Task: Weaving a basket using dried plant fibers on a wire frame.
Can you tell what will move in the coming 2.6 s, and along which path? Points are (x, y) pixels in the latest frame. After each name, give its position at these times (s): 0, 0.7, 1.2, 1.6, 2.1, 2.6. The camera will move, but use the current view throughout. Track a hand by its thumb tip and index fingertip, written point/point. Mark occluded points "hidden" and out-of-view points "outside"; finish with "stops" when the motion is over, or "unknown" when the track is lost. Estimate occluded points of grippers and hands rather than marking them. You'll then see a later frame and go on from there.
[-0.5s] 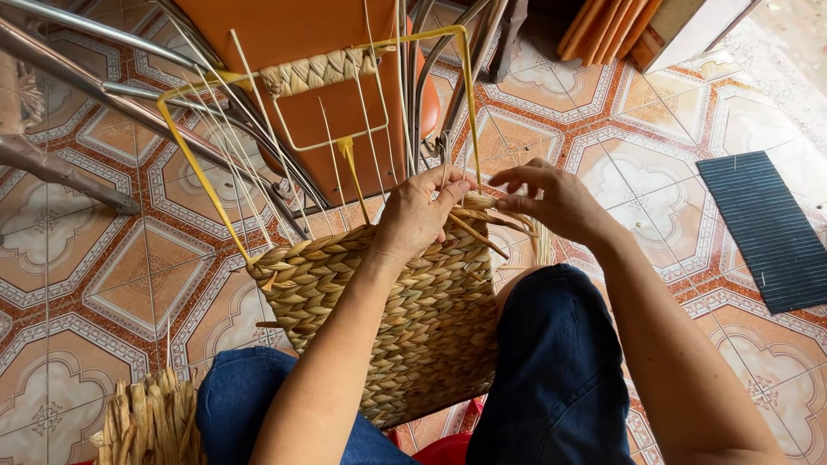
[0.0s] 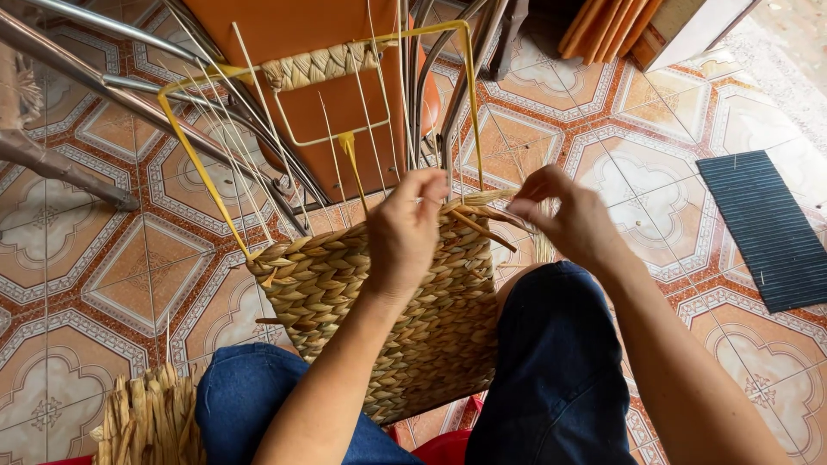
short brown dried fiber strand: (482, 229) (498, 150) (486, 181) (512, 168) (492, 190) (466, 188)
long tan dried fiber strand: (504, 211) (510, 218) (514, 223) (515, 224) (515, 233) (605, 200)
left hand: (444, 183)/(439, 169) (481, 192)/(469, 195) (473, 182)/(467, 189) (467, 177)/(467, 179) (489, 194)/(491, 182) (486, 188)/(489, 186)
right hand: (512, 211)/(524, 195) (489, 172)/(488, 164) (486, 173)/(473, 149) (501, 172)/(504, 171) (511, 189)/(513, 180) (500, 191)/(502, 188)

